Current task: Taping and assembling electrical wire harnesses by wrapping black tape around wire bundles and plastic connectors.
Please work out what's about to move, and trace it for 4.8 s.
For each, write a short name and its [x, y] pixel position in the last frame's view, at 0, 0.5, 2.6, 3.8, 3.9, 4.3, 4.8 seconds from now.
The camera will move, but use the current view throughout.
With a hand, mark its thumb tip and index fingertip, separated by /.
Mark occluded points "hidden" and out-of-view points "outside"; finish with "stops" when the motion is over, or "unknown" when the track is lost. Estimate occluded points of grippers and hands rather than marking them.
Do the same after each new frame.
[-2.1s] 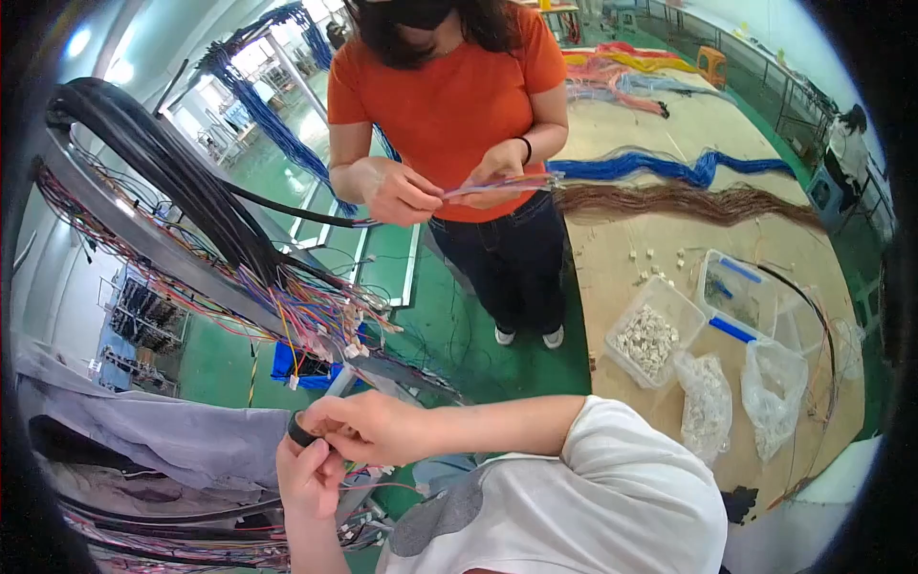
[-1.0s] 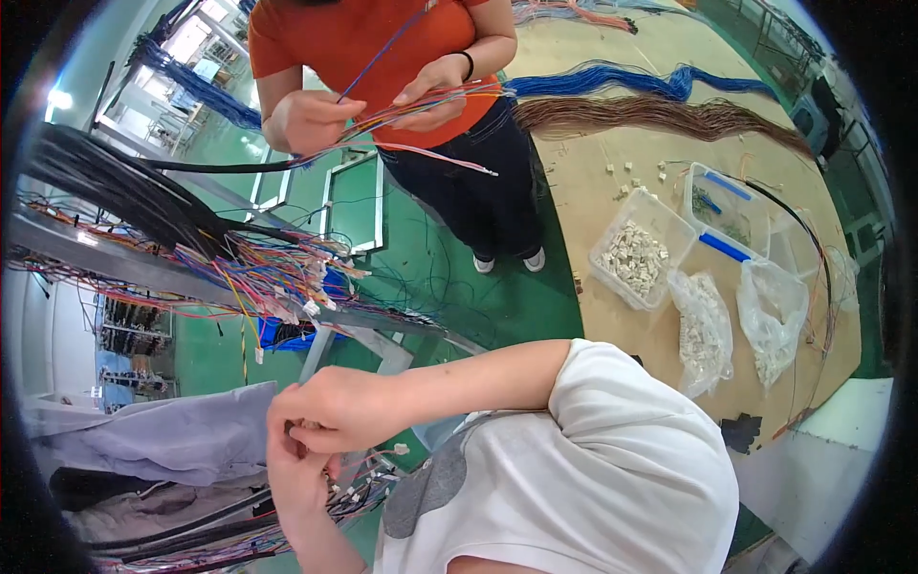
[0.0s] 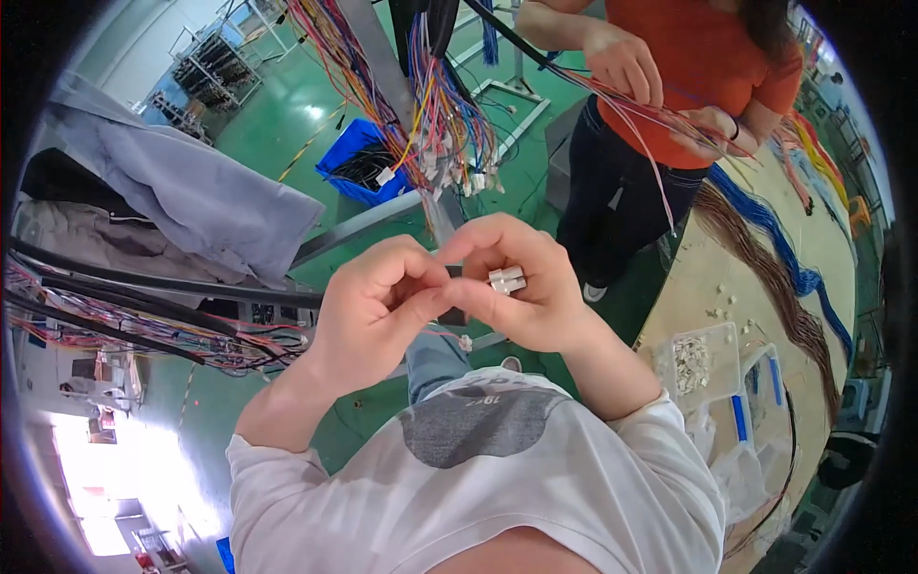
black tape roll: [453, 309] [418, 216] [468, 206] [418, 241] [384, 249] [430, 280] [463, 248]
black-sleeved wire harness with white connectors: [459, 284] [469, 260] [522, 222] [474, 255] [463, 256] [474, 262] [491, 241]
left hand: [449, 299]/[442, 290] [452, 235]/[465, 226] [501, 234]/[500, 193] [448, 273]/[444, 227] [415, 269]/[423, 226] [473, 289]/[462, 275] [481, 270]/[468, 241]
right hand: [458, 297]/[450, 249] [496, 233]/[492, 212] [524, 196]/[534, 210] [464, 231]/[485, 250] [470, 225]/[494, 255] [477, 211]/[513, 250] [481, 220]/[490, 235]

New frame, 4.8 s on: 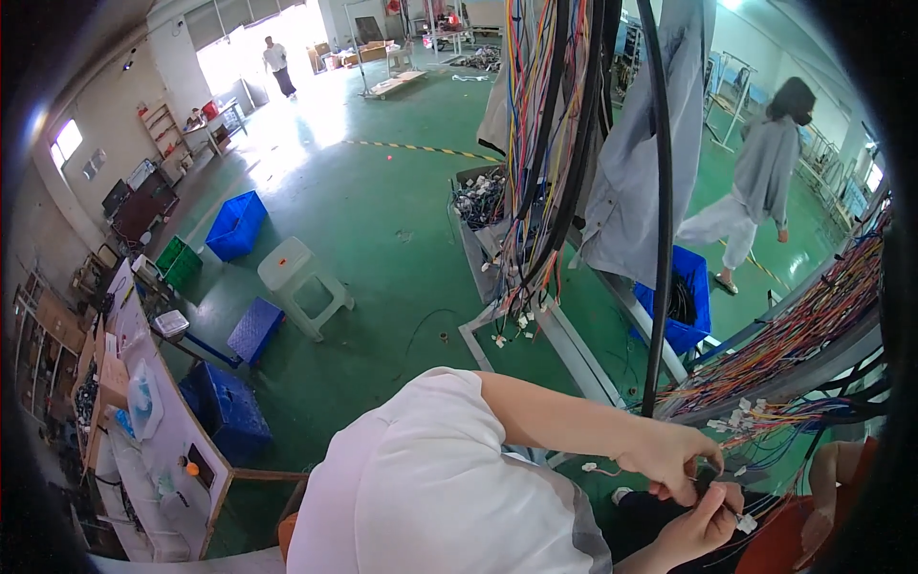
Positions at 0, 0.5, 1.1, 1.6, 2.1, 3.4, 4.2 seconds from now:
black tape roll: [706, 481] [685, 508] [725, 424] [698, 471] [686, 514] [733, 438] [732, 441]
black-sleeved wire harness with white connectors: [710, 497] [710, 496] [720, 486] [710, 494] [714, 512] [720, 486] [736, 492]
left hand: [698, 503]/[706, 478] [706, 496]/[710, 488] [725, 467]/[737, 444] [682, 505]/[718, 453] [673, 538]/[722, 503] [730, 477]/[748, 439] [720, 480]/[746, 437]
right hand: [723, 484]/[709, 490] [748, 491]/[718, 514] [752, 489]/[723, 517] [747, 492]/[709, 522] [771, 507]/[747, 521] [767, 521]/[753, 523] [770, 512]/[758, 511]

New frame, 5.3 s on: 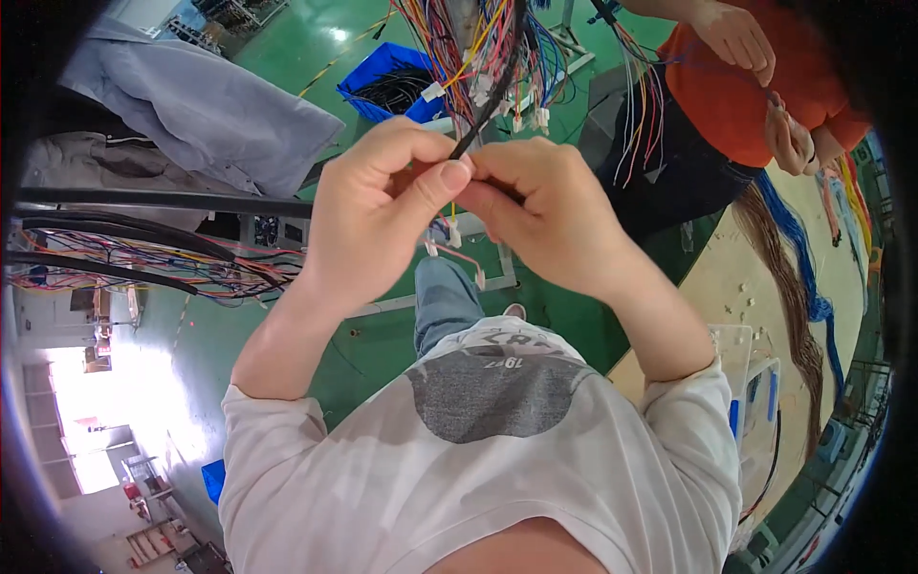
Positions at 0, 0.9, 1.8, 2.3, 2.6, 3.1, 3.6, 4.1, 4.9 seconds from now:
black tape roll: hidden [498, 262] [537, 229] [536, 220] [530, 218] [551, 226] [518, 243] [521, 255] [527, 282]
black-sleeved wire harness with white connectors: [463, 146] [434, 202] [509, 213] [510, 219] [509, 216] [514, 216] [513, 225] [536, 216] [544, 220]
left hand: [460, 165]/[455, 169] [442, 140]/[450, 116] [513, 226]/[541, 201] [509, 231]/[538, 200] [506, 226]/[534, 195] [508, 213]/[527, 210] [497, 199]/[513, 190] [524, 226]/[520, 202] [523, 298]/[539, 211]
right hand: [475, 184]/[473, 182] [517, 237]/[500, 248] [562, 228]/[582, 151] [541, 222]/[596, 140] [527, 221]/[586, 140] [534, 223]/[544, 159] [563, 189]/[554, 181] [548, 199]/[553, 183] [563, 190]/[569, 158]

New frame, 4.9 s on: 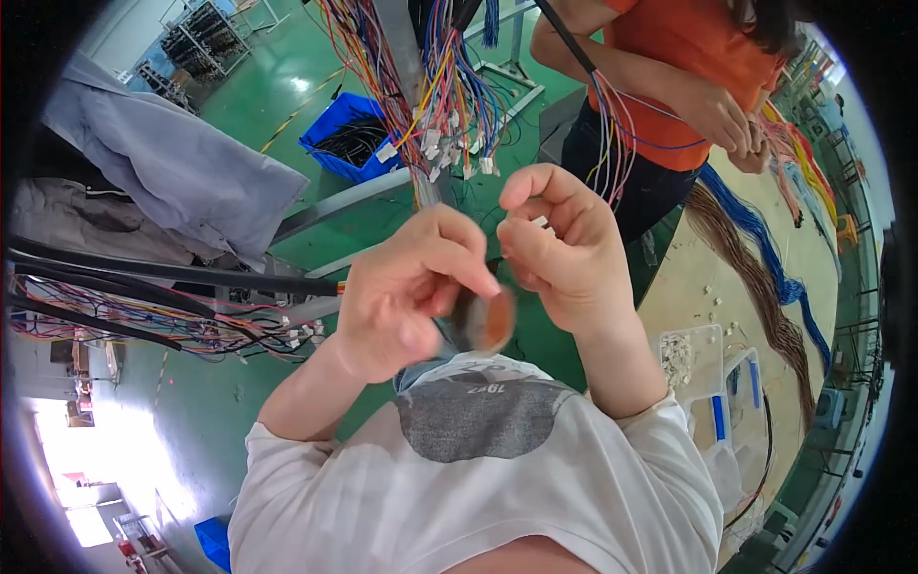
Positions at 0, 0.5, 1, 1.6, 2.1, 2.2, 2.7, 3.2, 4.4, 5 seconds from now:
black tape roll: [483, 317] [446, 274] [422, 247] [464, 311] [468, 261] [470, 237] [431, 271] [474, 301] [468, 222] [505, 282]
black-sleeved wire harness with white connectors: [495, 261] [445, 259] [421, 258] [460, 278] [466, 257] [466, 254] [514, 271] [484, 269] [491, 251] [510, 244]
left hand: [481, 331]/[488, 255] [469, 259]/[450, 259] [440, 278]/[454, 217] [474, 304]/[462, 277] [477, 277]/[473, 236] [483, 270]/[476, 202] [450, 325]/[466, 204] [491, 278]/[479, 261] [494, 270]/[475, 181] [499, 267]/[493, 242]
right hand: [510, 232]/[512, 202] [471, 248]/[473, 218] [453, 258]/[446, 239] [481, 262]/[473, 223] [477, 243]/[497, 267] [487, 230]/[507, 257] [551, 229]/[556, 279] [500, 253]/[510, 281] [518, 222]/[508, 250] [542, 206]/[539, 245]

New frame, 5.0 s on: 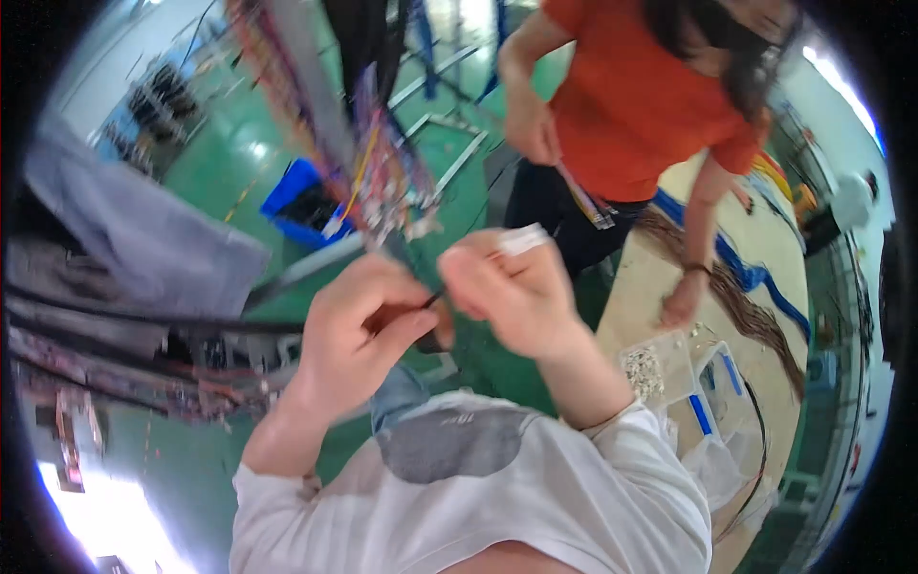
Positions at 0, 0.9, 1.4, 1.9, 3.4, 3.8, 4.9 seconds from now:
black tape roll: [435, 331] [439, 348] [424, 324] [408, 298] [392, 308] [440, 280] [463, 289]
black-sleeved wire harness with white connectors: [433, 298] [401, 323] [425, 378] [394, 324] [362, 321] [402, 295] [390, 298]
left hand: [427, 319]/[421, 299] [421, 349]/[391, 334] [431, 406]/[396, 405] [407, 362]/[387, 361] [362, 265]/[351, 259] [394, 286]/[393, 281] [398, 298]/[408, 282]
right hand: [453, 263]/[458, 296] [426, 351]/[430, 343] [445, 415]/[450, 396] [412, 312]/[418, 315] [391, 325]/[382, 312] [432, 311]/[424, 281] [432, 303]/[437, 286]

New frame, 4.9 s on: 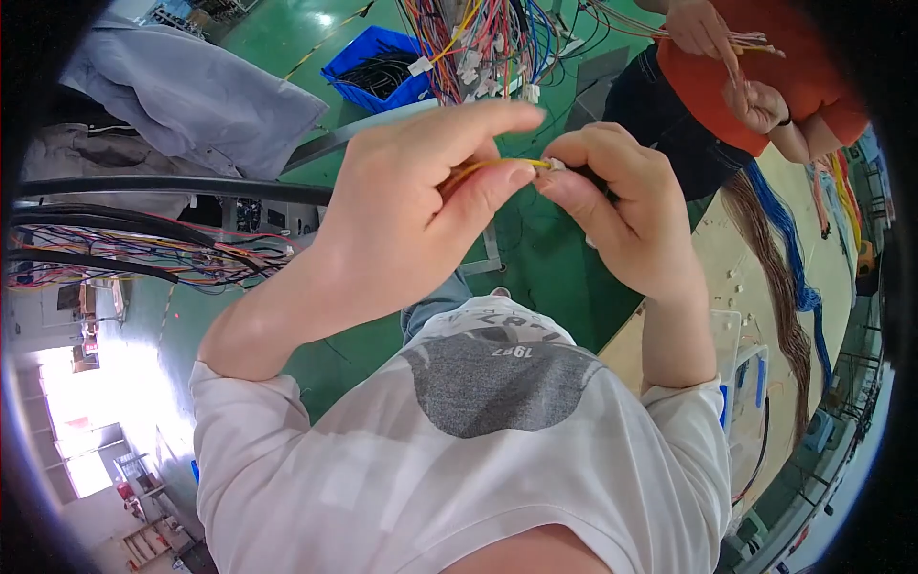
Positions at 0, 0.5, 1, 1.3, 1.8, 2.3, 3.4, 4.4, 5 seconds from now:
black tape roll: [591, 179] [551, 173] [578, 170] [516, 169] [503, 165] [513, 181] [522, 210] [507, 194] [502, 143]
black-sleeved wire harness with white connectors: [495, 164] [544, 149] [466, 115] [490, 138] [485, 150] [494, 158] [511, 185] [493, 203] [528, 185]
left hand: [510, 166]/[527, 148] [521, 181]/[540, 138] [462, 136]/[479, 101] [479, 142]/[502, 127] [470, 158]/[497, 132] [472, 170]/[506, 156] [500, 197]/[493, 184] [527, 277]/[519, 198] [522, 200]/[520, 118]
right hand: [549, 185]/[557, 166] [588, 144]/[543, 136] [609, 148]/[571, 135] [532, 169]/[516, 128] [505, 177]/[550, 95] [523, 169]/[551, 94] [542, 164]/[536, 189] [556, 181]/[560, 217] [523, 174]/[557, 191]

